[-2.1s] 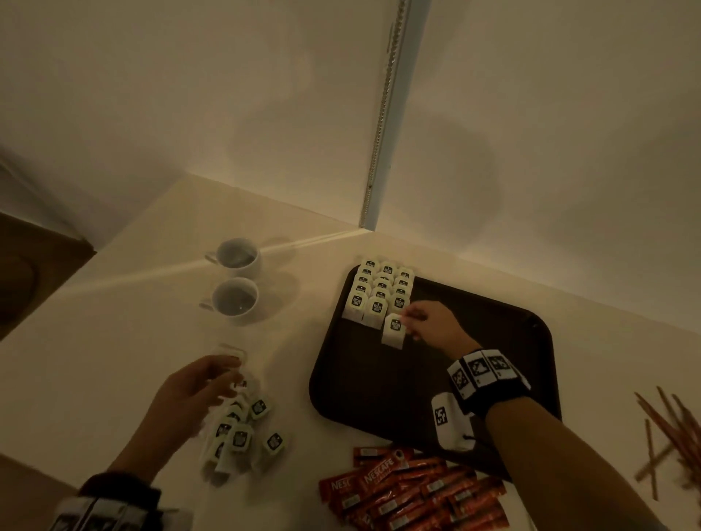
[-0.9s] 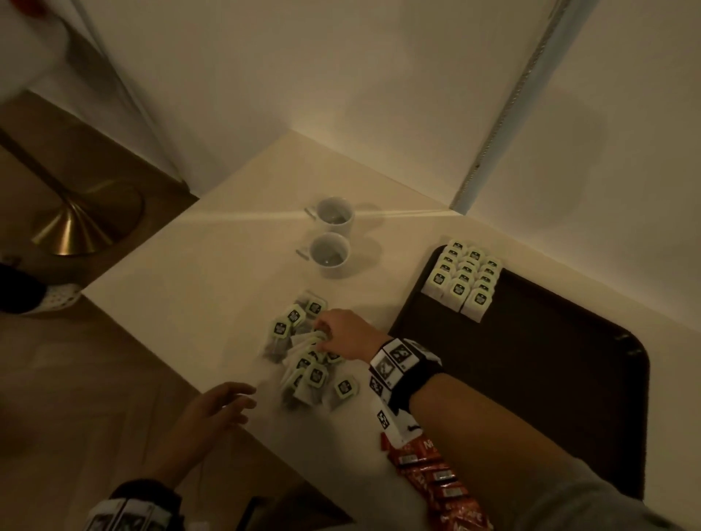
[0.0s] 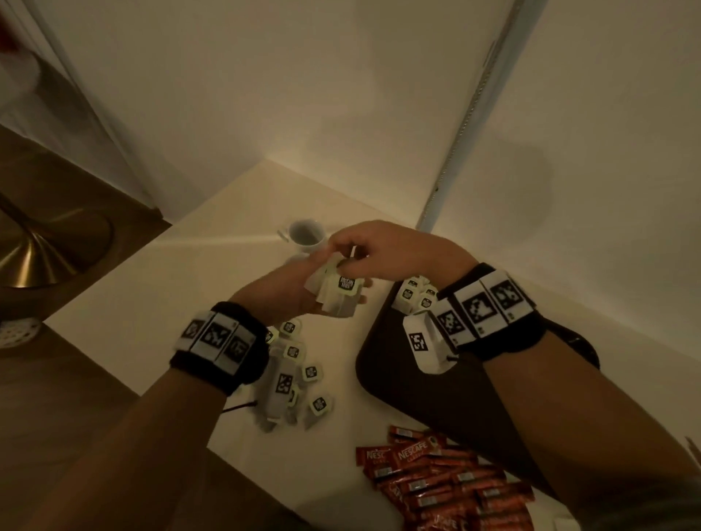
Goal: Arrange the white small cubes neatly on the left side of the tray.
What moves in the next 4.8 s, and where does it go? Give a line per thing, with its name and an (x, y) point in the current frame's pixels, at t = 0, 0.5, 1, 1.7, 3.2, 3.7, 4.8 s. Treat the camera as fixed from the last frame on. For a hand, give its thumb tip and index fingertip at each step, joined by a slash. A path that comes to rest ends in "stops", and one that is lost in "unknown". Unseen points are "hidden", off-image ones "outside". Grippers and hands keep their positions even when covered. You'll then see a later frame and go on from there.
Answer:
white tea bag with dark label: hidden (396, 250) (414, 208) (416, 207) (406, 304) stops
white tea bag with dark label: (343, 292) (376, 244) (381, 229) (379, 229) (379, 250) (424, 212) (444, 190)
white tea bag with dark label: hidden hidden hidden hidden (357, 252) (379, 231) (399, 225)
left hand: (348, 246)/(366, 255) (393, 240)/(406, 244) (411, 228)/(410, 226) (409, 230)/(405, 231) (357, 223)/(390, 240) (402, 224)/(409, 223) (438, 219)/(427, 225)
right hand: (338, 268)/(327, 264) (394, 238)/(395, 229) (394, 179)/(395, 176) (406, 182)/(412, 181) (412, 266)/(410, 265) (419, 199)/(422, 199) (427, 168)/(428, 170)

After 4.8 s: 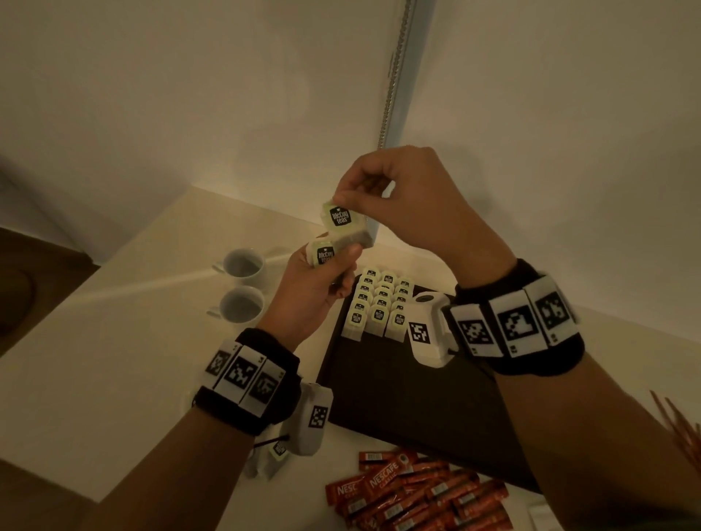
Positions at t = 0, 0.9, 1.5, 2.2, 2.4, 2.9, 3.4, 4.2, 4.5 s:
white tea bag with dark label: (345, 223) (376, 331) stops
white tea bag with dark label: (322, 254) (296, 266) (316, 275) (360, 231) (359, 231) (363, 240) (378, 251) (396, 341) (394, 335)
left hand: (360, 242)/(351, 249) (264, 232)/(316, 242) (282, 234)/(337, 252) (379, 251)/(382, 233) (379, 254)/(386, 235) (386, 257)/(395, 245) (390, 268)/(394, 249) (196, 427)/(211, 421) (184, 437)/(201, 429)
right hand: (336, 194)/(338, 195) (388, 321)/(388, 319) (369, 258)/(370, 262) (347, 203)/(349, 202) (344, 203)/(347, 203) (348, 212)/(350, 212) (378, 228)/(378, 227) (406, 330)/(407, 328) (404, 324)/(406, 321)

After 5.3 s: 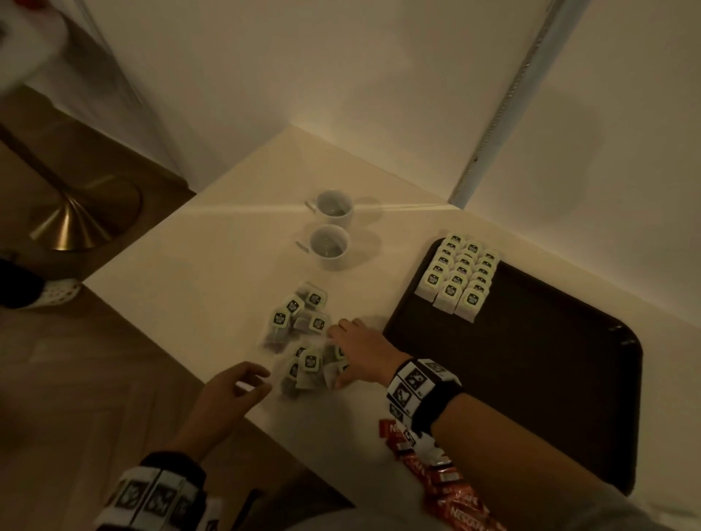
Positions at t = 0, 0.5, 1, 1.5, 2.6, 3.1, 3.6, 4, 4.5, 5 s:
white tea bag with dark label: hidden hidden (380, 300) (424, 269) (486, 182) (478, 186) (460, 275) (424, 298) (428, 291) (428, 291)
white tea bag with dark label: hidden hidden hidden (412, 255) (447, 206) (437, 204) (397, 234) (392, 223) (401, 225) (475, 161)
left hand: (268, 386)/(270, 378) (312, 358)/(302, 359) (353, 264)/(388, 294) (409, 239)/(440, 249) (478, 211)/(483, 204) (462, 216)/(461, 193) (395, 200)/(412, 213) (373, 193)/(402, 221) (385, 193)/(407, 222) (460, 199)/(450, 200)
right hand: (333, 387)/(330, 336) (349, 368)/(344, 348) (374, 325)/(355, 286) (439, 267)/(438, 237) (488, 154)/(487, 139) (488, 168)/(487, 166) (470, 267)/(464, 262) (434, 290)/(435, 289) (429, 228)/(430, 232) (467, 145)/(466, 144)

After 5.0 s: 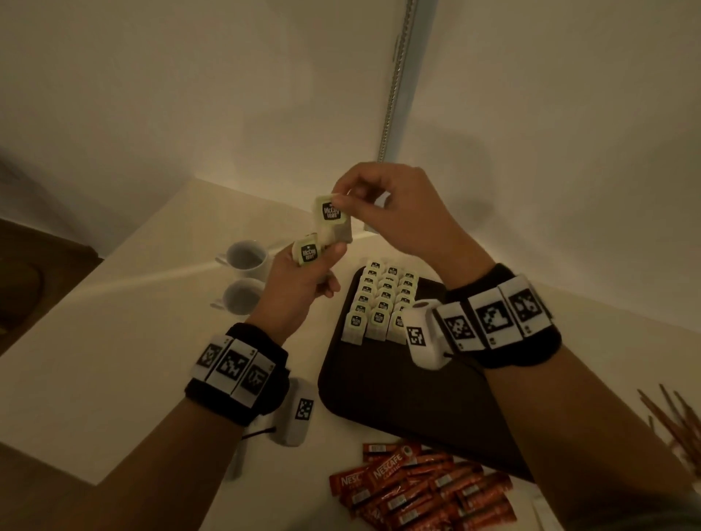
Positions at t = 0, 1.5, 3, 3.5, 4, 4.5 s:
white tea bag with dark label: (332, 219) (345, 208) (376, 339) (374, 334) stops
white tea bag with dark label: (307, 253) (324, 257) (301, 277) (317, 284) (340, 218) (350, 224)
left hand: (343, 246)/(338, 247) (354, 240)/(357, 243) (292, 256)/(310, 256) (312, 263)/(329, 266) (358, 240)/(362, 223) (383, 240)/(386, 218)
right hand: (333, 197)/(333, 196) (337, 188)/(347, 184) (386, 328)/(387, 324) (367, 270)/(366, 271) (344, 189)/(346, 190) (346, 186)/(347, 187)

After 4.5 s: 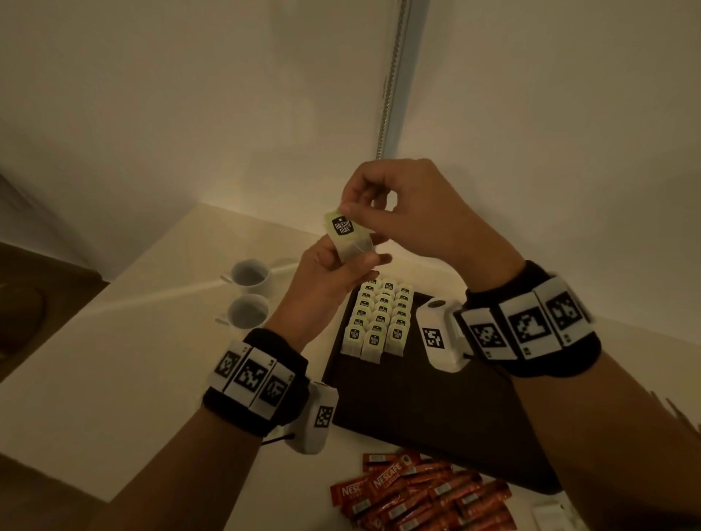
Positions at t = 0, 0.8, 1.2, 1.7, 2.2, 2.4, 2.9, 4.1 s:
white tea bag with dark label: (348, 235) (372, 254) (405, 353) (394, 353) stops
left hand: (378, 250)/(380, 231) (380, 289)/(378, 249) (252, 379)/(264, 370) (184, 441)/(202, 436) (173, 463)/(190, 455) (165, 483)/(182, 473) (143, 498)/(163, 484) (289, 288)/(342, 328)
right hand: (344, 204)/(344, 205) (378, 232)/(379, 232) (410, 339)/(409, 339) (403, 339)/(404, 338) (300, 372)/(302, 354) (242, 413)/(244, 357) (246, 409)/(248, 377) (319, 369)/(300, 336)

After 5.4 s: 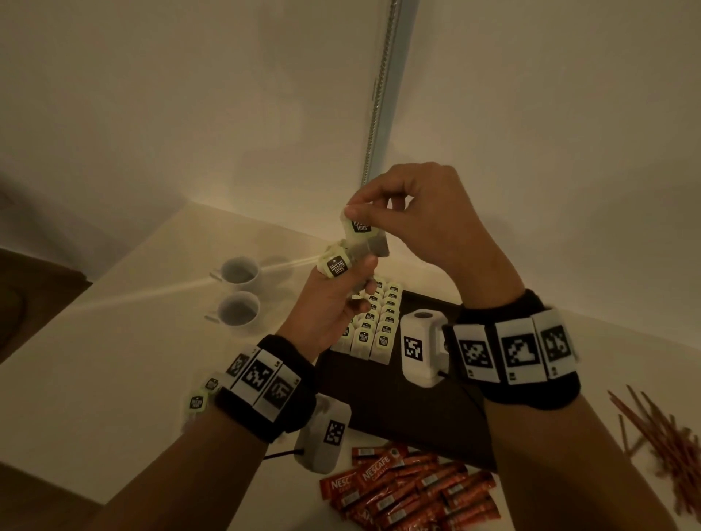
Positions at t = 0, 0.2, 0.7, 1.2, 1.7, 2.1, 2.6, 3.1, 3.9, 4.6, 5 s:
white tea bag with dark label: (365, 232) (363, 228) (359, 224) (347, 337) (338, 348) stops
white tea bag with dark label: (335, 264) (331, 259) (327, 262) (278, 281) (270, 281) (287, 288) (315, 279) (342, 227) (344, 225) (363, 354) (360, 354)
white tea bag with dark label: hidden hidden hidden (282, 263) (280, 268) (298, 278) (305, 267) (316, 252) (319, 254) (290, 277) (287, 276)
left hand: (374, 259)/(372, 252) (368, 251)/(366, 247) (363, 255)/(366, 251) (271, 255)/(299, 261) (243, 249)/(295, 264) (261, 253)/(311, 270) (291, 241)/(339, 254) (347, 254)/(345, 250) (357, 253)/(359, 247) (288, 270)/(297, 262) (270, 263)/(292, 262)
right hand: (344, 206)/(346, 202) (350, 198)/(351, 192) (350, 197)/(356, 196) (355, 327)/(353, 322) (346, 339)/(348, 334) (325, 268)/(329, 262) (303, 275)/(299, 253) (321, 203)/(324, 195) (326, 200)/(333, 197) (368, 341)/(366, 337) (365, 341)/(367, 339)

